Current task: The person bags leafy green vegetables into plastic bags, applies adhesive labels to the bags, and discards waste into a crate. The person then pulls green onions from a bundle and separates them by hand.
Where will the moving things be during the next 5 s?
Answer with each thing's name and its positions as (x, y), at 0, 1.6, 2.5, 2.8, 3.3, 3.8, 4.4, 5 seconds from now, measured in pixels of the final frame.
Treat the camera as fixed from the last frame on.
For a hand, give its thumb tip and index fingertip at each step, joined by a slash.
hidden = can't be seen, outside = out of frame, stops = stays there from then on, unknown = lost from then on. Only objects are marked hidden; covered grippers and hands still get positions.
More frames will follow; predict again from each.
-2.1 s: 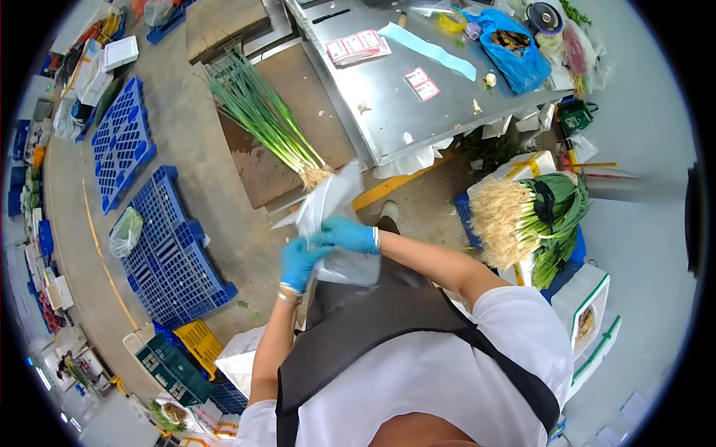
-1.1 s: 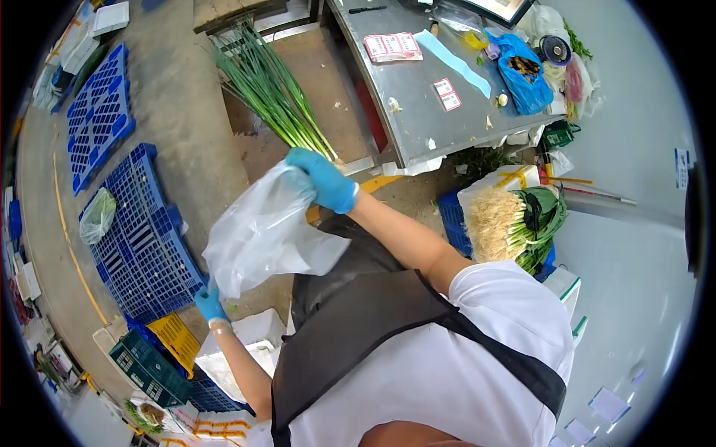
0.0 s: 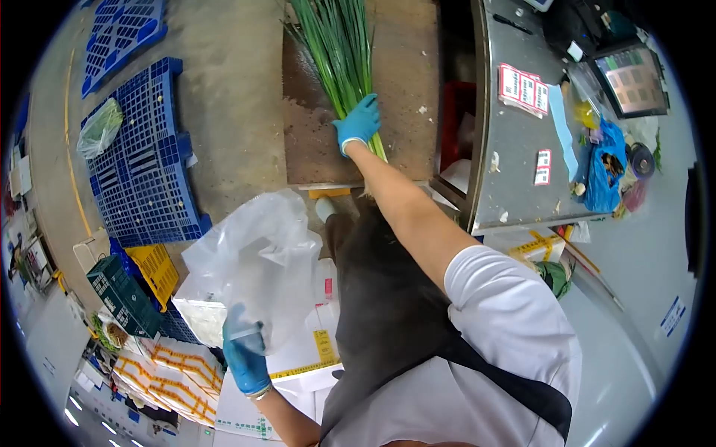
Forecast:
bunch of green onions: (349, 84) (211, 279) (319, 211) (332, 198) (355, 165) (345, 191) (330, 180) (316, 178)
clear plastic bag: (255, 263) (229, 196) (322, 198) (350, 183) (353, 152) (326, 177) (320, 171) (311, 175)
left hand: (233, 332)/(235, 308) (152, 360)/(142, 338) (218, 288)/(222, 260) (222, 273)/(232, 246) (331, 182)/(321, 176) (362, 244)/(357, 221) (372, 265)/(370, 239) (356, 273)/(351, 235)
right hand: (337, 119)/(377, 94) (288, 272)/(249, 263) (399, 221)/(393, 197) (477, 191)/(475, 182) (518, 206)/(483, 191) (407, 266)/(391, 249) (370, 279)/(377, 259) (383, 274)/(364, 266)

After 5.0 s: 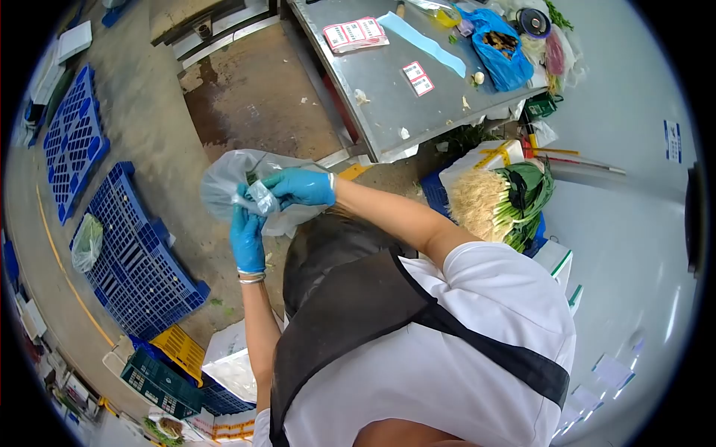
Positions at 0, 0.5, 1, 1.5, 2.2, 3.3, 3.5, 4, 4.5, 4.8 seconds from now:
bunch of green onions: (244, 188) (263, 185) (251, 103) (250, 109) stops
clear plastic bag: (241, 188) (259, 183) (242, 120) (255, 121) (250, 128) stops
red and white label sheet: (417, 78) (417, 78) (417, 78) (414, 80) (348, 91) (225, 187) (216, 200) (230, 173) (380, 73) (401, 70)
red and white adhesive label: (422, 85) (422, 85) (422, 85) (419, 88) (363, 99) (239, 104) (254, 99) (254, 96) (257, 82) (255, 102)
left hand: (256, 213)/(246, 190) (267, 216)/(264, 214) (277, 184)/(273, 172) (322, 129)/(313, 123) (347, 79)/(353, 83) (210, 185)/(218, 181) (203, 195)/(210, 192) (218, 166)/(224, 167) (282, 118)/(264, 102) (241, 150)/(240, 140)
right hand: (265, 197)/(253, 200) (277, 162)/(279, 160) (305, 138)/(295, 126) (420, 72)/(429, 64) (377, 91)/(365, 73) (243, 96)/(245, 94) (257, 94)/(262, 87) (255, 118)/(251, 93) (374, 75)/(376, 71) (415, 60)/(434, 46)

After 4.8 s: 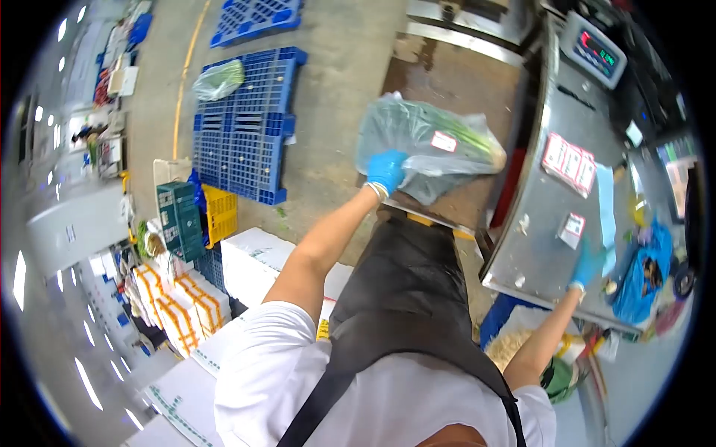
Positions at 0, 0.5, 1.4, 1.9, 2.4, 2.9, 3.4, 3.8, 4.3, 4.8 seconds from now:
bunch of green onions: (436, 123) (311, 169) hidden hidden hidden hidden hidden hidden hidden hidden
clear plastic bag: (425, 145) (296, 173) hidden hidden hidden hidden hidden (250, 47) stops
clear plastic bag: hidden hidden hidden hidden hidden (606, 326) (565, 362) (521, 359) (397, 235) (384, 190)
left hand: (398, 168)/(405, 159) (229, 145)/(231, 149) (475, 241)/(485, 240) (594, 327)/(605, 334) (600, 323)/(611, 329) (600, 325)/(609, 332) (546, 355)/(539, 351) (497, 358)/(495, 351) (293, 239)/(293, 236) (290, 133)/(301, 104)
right hand: (587, 239)/(609, 242) (570, 243)/(578, 239) (513, 357)/(514, 351) (595, 338)/(596, 335) (603, 311)/(607, 309) (593, 337)/(595, 331) (530, 383)/(528, 381) (499, 354)/(491, 348) (491, 236)/(491, 233) (505, 187)/(509, 170)

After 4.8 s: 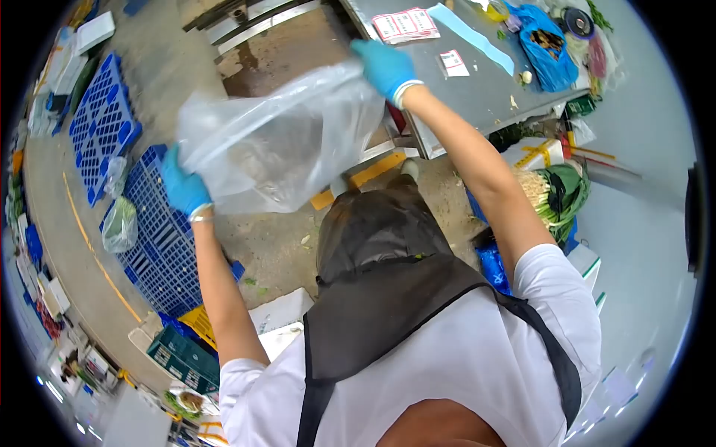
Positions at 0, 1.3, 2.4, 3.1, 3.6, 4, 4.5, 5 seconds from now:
clear plastic bag: (280, 140) (344, 126) stops
bunch of green onions: hidden (561, 227) (532, 223) (518, 225) (512, 238) stops
loose green onion leaf: hidden hidden hidden hidden hidden hidden (501, 263) (552, 288)
left hand: (186, 175)/(177, 144) (487, 211)/(492, 200) (527, 235)/(520, 234) (503, 242)/(502, 237) (491, 258)/(490, 255) (492, 259)/(490, 258) (487, 255)/(485, 253) (492, 255)/(487, 256)
right hand: (362, 64)/(354, 53) (544, 226)/(540, 227) (512, 239)/(507, 236) (507, 242)/(500, 244) (499, 256)/(494, 255) (492, 258)/(490, 258) (500, 269)/(495, 270) (547, 268)/(547, 262)

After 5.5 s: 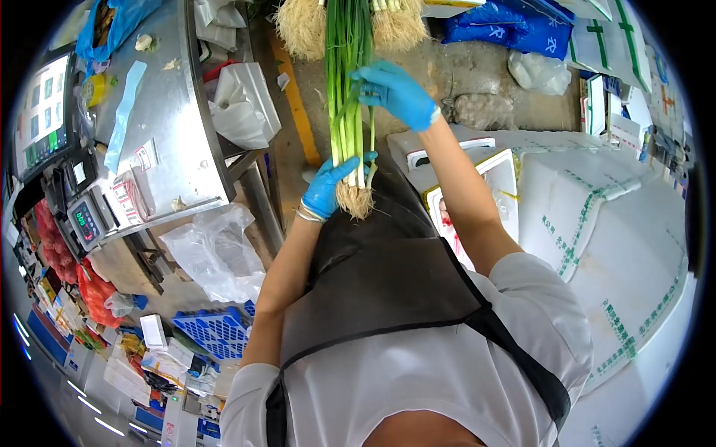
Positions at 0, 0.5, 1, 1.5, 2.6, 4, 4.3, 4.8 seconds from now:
bunch of green onions: (349, 101) (352, 99) (342, 100) (351, 99) (350, 97) (340, 87) (340, 90) (291, 132)
loose green onion leaf: hidden (358, 120) (379, 185) (383, 31) hidden hidden hidden hidden
left hand: (356, 161)/(366, 151) (369, 166)/(371, 149) (339, 172)/(358, 148) (346, 151)/(365, 149) (354, 157)/(361, 148) (339, 156)/(353, 143) (350, 165)/(345, 149) (303, 233)/(244, 207)
right hand: (365, 73)/(356, 78) (398, 171)/(391, 179) (411, 154)/(403, 161) (418, 31)/(393, 29) (381, 153)/(376, 150) outside (367, 48)/(333, 63) (291, 100)/(268, 95)

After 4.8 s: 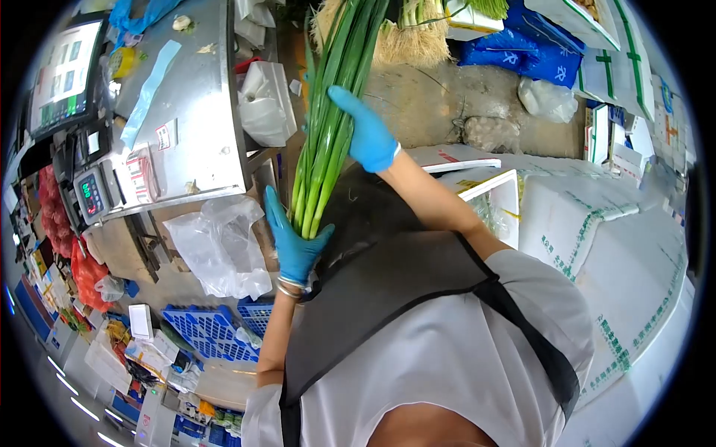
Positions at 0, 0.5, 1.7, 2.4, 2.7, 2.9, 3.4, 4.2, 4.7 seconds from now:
bunch of green onions: (330, 123) (397, 21) (409, 18) (394, 12) (391, 20) (387, 19) (398, 16) (400, 14) (395, 18)
loose green onion leaf: hidden hidden hidden hidden (406, 17) outside hidden hidden hidden
left hand: (324, 222)/(273, 189) (412, 93)/(412, 86) (420, 63)/(420, 59) (415, 66)/(405, 52) (404, 75)/(386, 62) (403, 76)/(382, 63) (409, 66)/(413, 64) (416, 61)/(416, 60) (410, 66)/(408, 60)
right hand: (337, 93)/(313, 86) outside (443, 22)/(437, 25) (401, 34)/(401, 47) (412, 55)/(411, 66) (418, 22)/(416, 32) (416, 28)/(405, 30) (428, 35)/(422, 39) outside

